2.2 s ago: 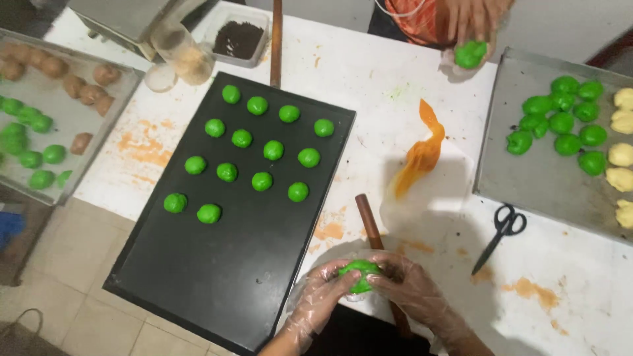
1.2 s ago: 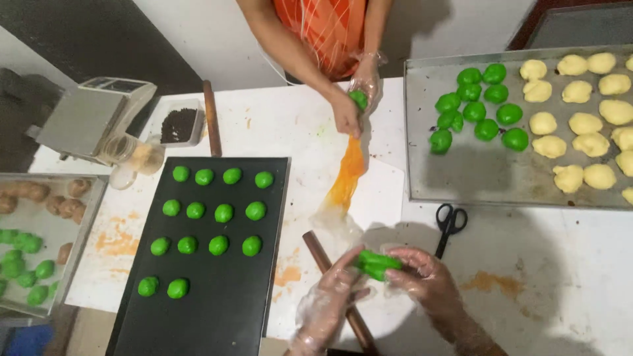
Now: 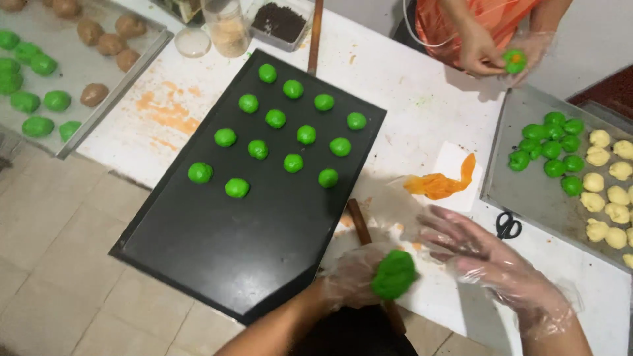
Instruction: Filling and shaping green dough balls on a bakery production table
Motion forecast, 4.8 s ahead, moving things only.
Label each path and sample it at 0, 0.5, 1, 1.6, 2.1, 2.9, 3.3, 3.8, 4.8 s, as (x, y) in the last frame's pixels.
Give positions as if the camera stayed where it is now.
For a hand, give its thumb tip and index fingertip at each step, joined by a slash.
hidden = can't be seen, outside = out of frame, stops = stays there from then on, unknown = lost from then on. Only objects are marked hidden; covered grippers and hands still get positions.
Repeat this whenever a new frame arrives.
green dough ball: (394, 274) (311, 252) (329, 252) (311, 266) (373, 195) (383, 204) (389, 207) (390, 211) (391, 214)
wooden rolling pin: (376, 267) (388, 273) (510, 263) (514, 241) stops
piping bag of orange filling: (431, 185) (431, 185) (431, 185) (437, 182) (419, 214) (417, 240) (429, 244) (427, 251) (431, 254)
left hand: (402, 271)/(401, 277) (308, 238)/(321, 235) (326, 238)/(334, 237) (300, 252)/(315, 250) (389, 192)/(380, 191) (395, 209)/(394, 203) (400, 212)/(397, 213) (401, 216)/(399, 215) (402, 218)/(399, 214)
right hand: (447, 256)/(432, 210) (381, 277)/(385, 265) (492, 261)/(492, 260) (460, 151)/(460, 160) (435, 195)/(424, 188) (438, 202)/(430, 205) (418, 208)/(420, 224) (419, 208)/(435, 227) (448, 203)/(450, 211)

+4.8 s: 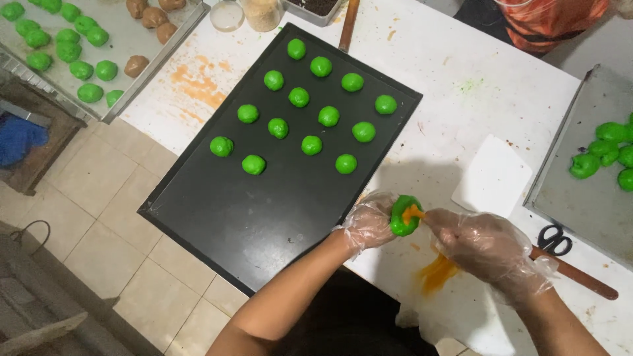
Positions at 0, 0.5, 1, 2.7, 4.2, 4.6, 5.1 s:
green dough ball: (405, 216) (393, 206) (410, 233) (427, 266) (409, 264) (413, 261) (405, 251)
piping bag of orange filling: (443, 265) (467, 230) (494, 193) stops
left hand: (416, 222)/(415, 217) (388, 190)/(393, 190) (422, 238)/(420, 231) (428, 275)/(439, 226) (391, 272)/(388, 270) (394, 257)/(415, 263) (406, 265)/(405, 239)
right hand: (471, 212)/(473, 221) (480, 176)/(472, 182) (439, 260)/(452, 209) (455, 249)/(437, 245) (429, 252)/(433, 243) (404, 286)/(413, 256) (418, 267)/(420, 254)

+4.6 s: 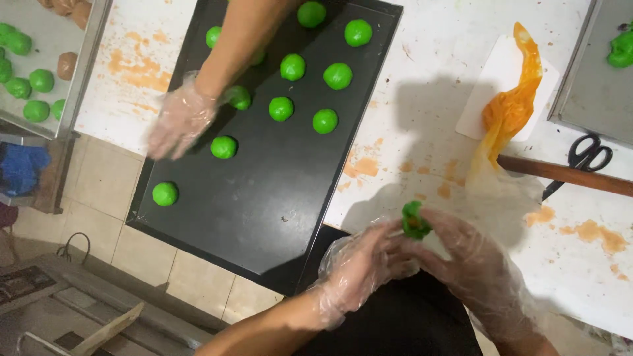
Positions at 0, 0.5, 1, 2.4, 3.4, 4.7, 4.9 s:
green dough ball: (414, 221) (403, 211) (409, 246) (386, 228) (380, 229) (370, 218) (383, 226)
left hand: (390, 221)/(418, 221) (404, 230)/(403, 196) (412, 251)/(420, 227) (387, 245)/(391, 215) (380, 242)/(394, 213) (381, 232)/(384, 207) (379, 234)/(388, 212)
right hand: (409, 248)/(414, 215) (420, 227)/(421, 212) (405, 273)/(376, 209) (399, 266)/(389, 208) (407, 242)/(383, 224) (398, 235)/(367, 208) (402, 260)/(380, 208)

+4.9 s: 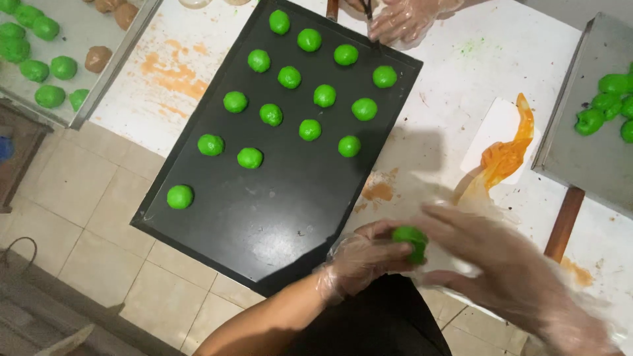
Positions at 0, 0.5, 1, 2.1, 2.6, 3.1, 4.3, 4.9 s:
green dough ball: (409, 244) (402, 233) (408, 225) (400, 224) (391, 225) (381, 241) (383, 230) (392, 226)
left hand: (408, 251)/(413, 233) (402, 235)/(406, 219) (406, 240)/(418, 222) (390, 232)/(389, 214) (396, 244)/(398, 216) (387, 259)/(398, 239) (398, 247)/(403, 227) (388, 245)/(400, 217)
right hand: (432, 275)/(415, 225) (421, 259)/(412, 219) (438, 244)/(414, 228) (419, 265)/(424, 200) (420, 249)/(405, 236) (418, 244)/(386, 239) (418, 242)/(386, 220) (414, 237)/(394, 229)

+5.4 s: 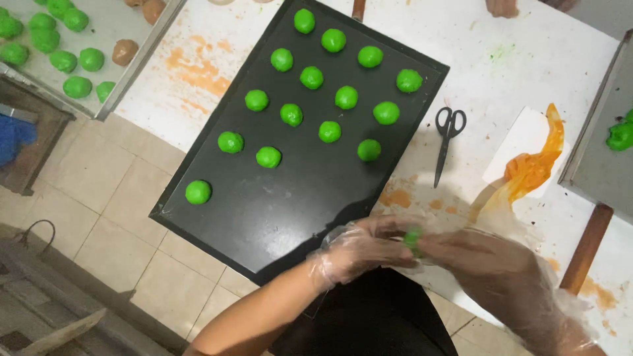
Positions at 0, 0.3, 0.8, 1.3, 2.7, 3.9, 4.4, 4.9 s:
green dough ball: (412, 241) (409, 234) (419, 265) (455, 349) (230, 273) (289, 255) (312, 193) (301, 175)
left hand: (410, 255)/(424, 229) (404, 242)/(409, 219) (408, 265)/(416, 242) (438, 330)/(444, 297) (234, 287)/(256, 245) (265, 261)/(285, 241) (207, 188)/(224, 176) (180, 171)/(202, 165)
right hand: (447, 249)/(416, 245) (436, 270)/(434, 233) (448, 292)/(436, 266) outside (269, 278)/(257, 270) (314, 247)/(301, 228) (310, 197)/(319, 182) (306, 176)/(311, 160)

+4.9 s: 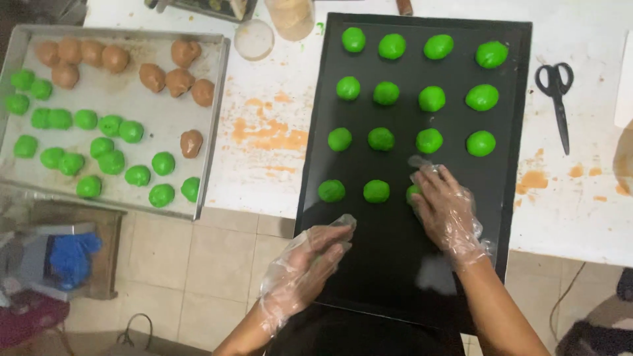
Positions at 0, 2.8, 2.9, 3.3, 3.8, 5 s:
green dough ball: (415, 195) (430, 190) stops
left hand: (337, 248)/(349, 231) (521, 213)/(550, 230) (514, 244)/(513, 247) (563, 235)/(555, 241) outside outside
right hand: (417, 194)/(416, 176) outside outside outside outside outside

